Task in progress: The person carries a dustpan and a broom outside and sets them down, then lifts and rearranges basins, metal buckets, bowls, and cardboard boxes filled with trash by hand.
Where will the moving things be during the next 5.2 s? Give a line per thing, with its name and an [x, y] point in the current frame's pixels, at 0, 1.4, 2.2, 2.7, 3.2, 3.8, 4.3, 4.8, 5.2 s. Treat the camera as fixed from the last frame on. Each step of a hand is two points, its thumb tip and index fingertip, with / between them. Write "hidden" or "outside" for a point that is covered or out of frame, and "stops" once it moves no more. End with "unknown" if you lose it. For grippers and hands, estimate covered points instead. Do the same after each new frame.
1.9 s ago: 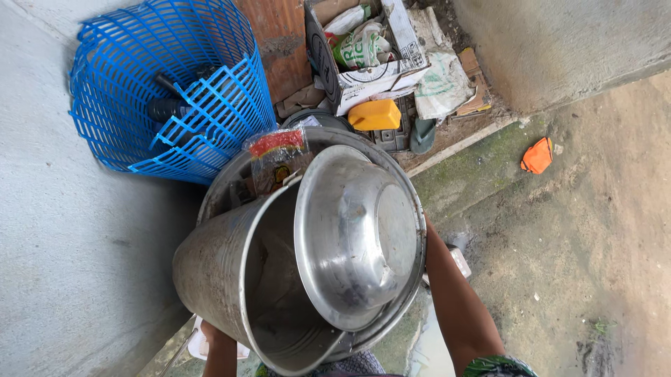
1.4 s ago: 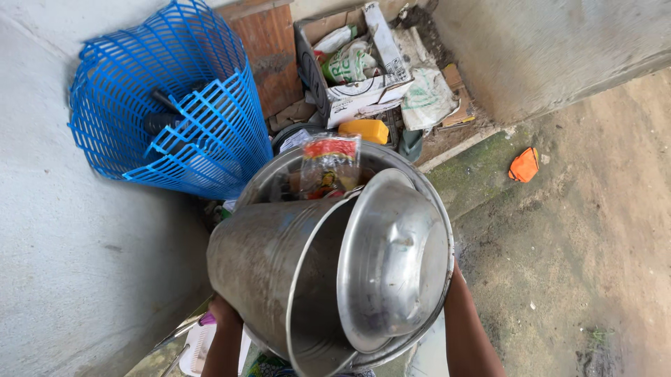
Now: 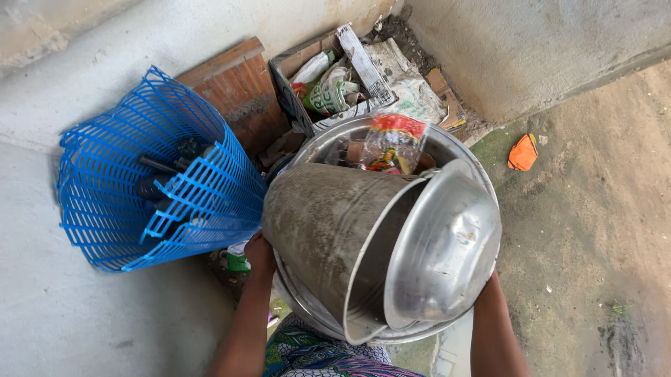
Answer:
large metal basin loaded with a bucket, bowl and trash: [384, 228] [380, 184] [386, 178] [376, 152] [392, 151] [403, 163] [388, 170] [376, 178] [376, 184]
white cardboard box with rice bags: [330, 84] [330, 84] [330, 84] [330, 84] [330, 84] [330, 84] [335, 67] [328, 65] [346, 46]
left hand: [267, 229]/[268, 225] [273, 208]/[275, 204] [363, 266]/[341, 280] [427, 250]/[422, 241] [474, 225]/[455, 208] [480, 199]/[460, 227] [473, 209]/[459, 212] [468, 218]/[453, 209] [466, 229]/[453, 220]
right hand: [465, 218]/[452, 215] [462, 169]/[446, 171] [453, 151]/[436, 158] [460, 151]/[445, 161] [466, 142]/[452, 155] [473, 137]/[464, 160] [397, 79]/[400, 87] [383, 78]/[385, 83] [413, 40]/[409, 45]

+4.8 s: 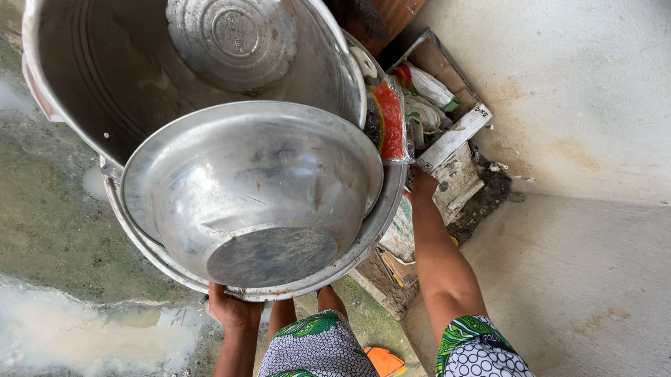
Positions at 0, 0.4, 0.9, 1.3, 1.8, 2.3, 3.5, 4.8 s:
large metal basin loaded with a bucket, bowl and trash: [252, 157] [258, 161] [269, 161] [269, 156] [279, 114] [288, 127] [292, 140] [340, 100]
white cardboard box with rice bags: [432, 105] [450, 115] [567, 153] [584, 251] [655, 310] hidden outside outside
left hand: [213, 273]/[229, 256] [213, 277]/[227, 262] [216, 284]/[229, 268] [221, 281]/[228, 264] [230, 251]/[210, 249] [232, 252]/[209, 254] [234, 252]/[217, 243] [230, 251]/[224, 241]
right hand: [414, 162]/[411, 167] [459, 180]/[453, 178] [569, 268]/[558, 266] [617, 375]/[607, 370] outside unknown

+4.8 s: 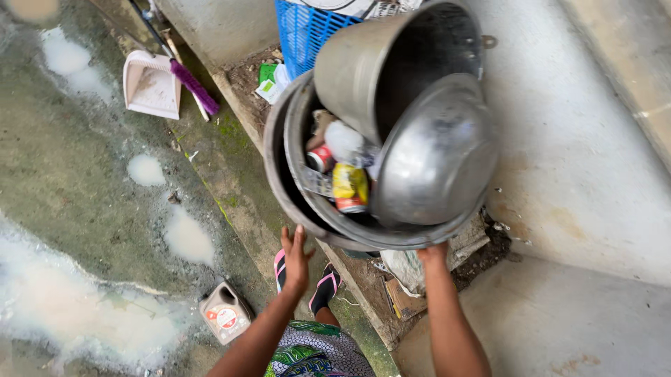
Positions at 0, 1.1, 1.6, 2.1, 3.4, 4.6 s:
large metal basin loaded with a bucket, bowl and trash: [383, 152] [396, 141] [400, 100] stops
left hand: [299, 230]/[285, 227] [320, 215]/[293, 190] [307, 218]/[298, 206] [234, 227]/[244, 213] outside outside
right hand: [433, 218]/[432, 216] [424, 226]/[427, 217] [360, 232]/[354, 221] [252, 250]/[246, 224] outside outside

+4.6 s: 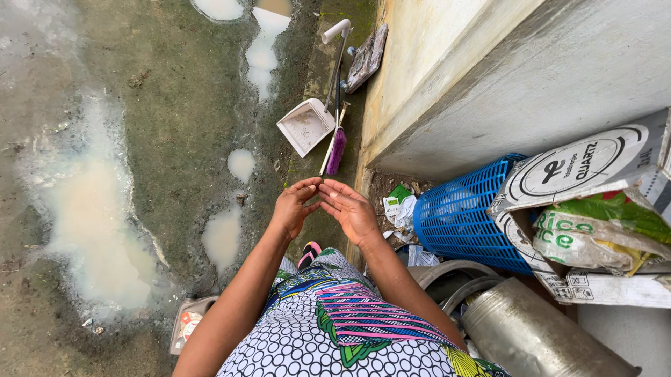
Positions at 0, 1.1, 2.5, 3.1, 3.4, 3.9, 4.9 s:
long-handled white dustpan: [306, 127] [306, 127] [306, 127] [311, 122] [309, 117] [313, 100] [332, 86]
left hand: [310, 188]/[318, 181] [319, 110]/[326, 108] [324, 76]/[326, 76] [341, 52]/[335, 43] [343, 42]/[338, 37] [344, 37]/[340, 32] [350, 26]/[346, 29]
right hand: [335, 194]/[326, 182] [339, 109]/[331, 106] [345, 79]/[342, 79] [342, 56]/[344, 42] [341, 42]/[340, 31] [346, 39]/[353, 28] [352, 108]/[351, 107]

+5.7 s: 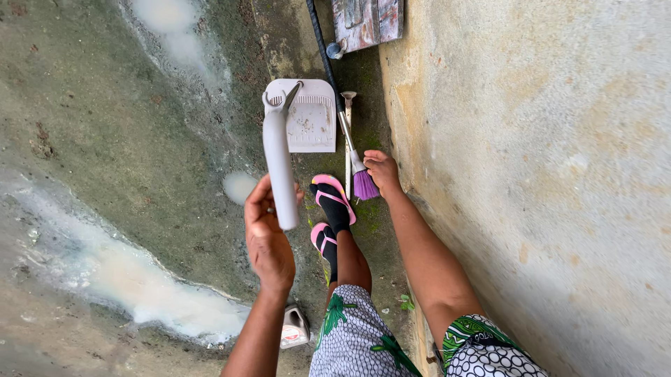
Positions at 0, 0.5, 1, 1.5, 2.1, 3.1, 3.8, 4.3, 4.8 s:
long-handled white dustpan: [302, 116] [283, 95] stops
small hoe with a white handle: [347, 138] [347, 138] [347, 138] [352, 101] [373, 114] [319, 346] outside outside outside
left hand: [266, 227]/[269, 179] [311, 184]/[315, 180] [332, 164]/[330, 161] [335, 172]/[333, 171] [337, 181]/[333, 167] [324, 346]/[329, 330] outside outside outside
right hand: [366, 161]/[365, 154] [360, 147]/[359, 142] [343, 122]/[349, 111] [345, 107]/[345, 106] [362, 129]/[362, 125] outside/[344, 340] outside outside outside

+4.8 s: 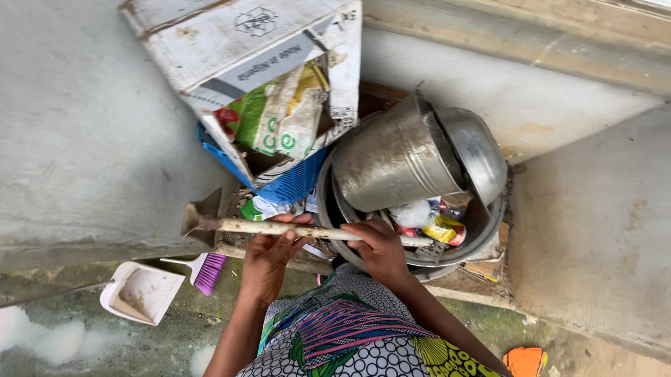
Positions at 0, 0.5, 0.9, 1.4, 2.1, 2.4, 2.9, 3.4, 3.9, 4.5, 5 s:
small hoe with a white handle: [294, 230] [459, 147] [465, 145] [480, 207] [492, 201] [492, 201] hidden hidden hidden hidden hidden
left hand: [289, 234]/[290, 218] [433, 212]/[436, 172] [421, 210]/[427, 184] [408, 202]/[411, 178] [344, 195]/[346, 176] [272, 214]/[272, 195] [144, 308]/[133, 287] outside/[40, 358] outside outside outside
right hand: [353, 244]/[345, 227] [462, 221]/[475, 207] [468, 200]/[480, 184] [462, 192]/[465, 178] [425, 167]/[427, 145] [289, 219]/[275, 203] [171, 322]/[131, 315] outside outside outside outside

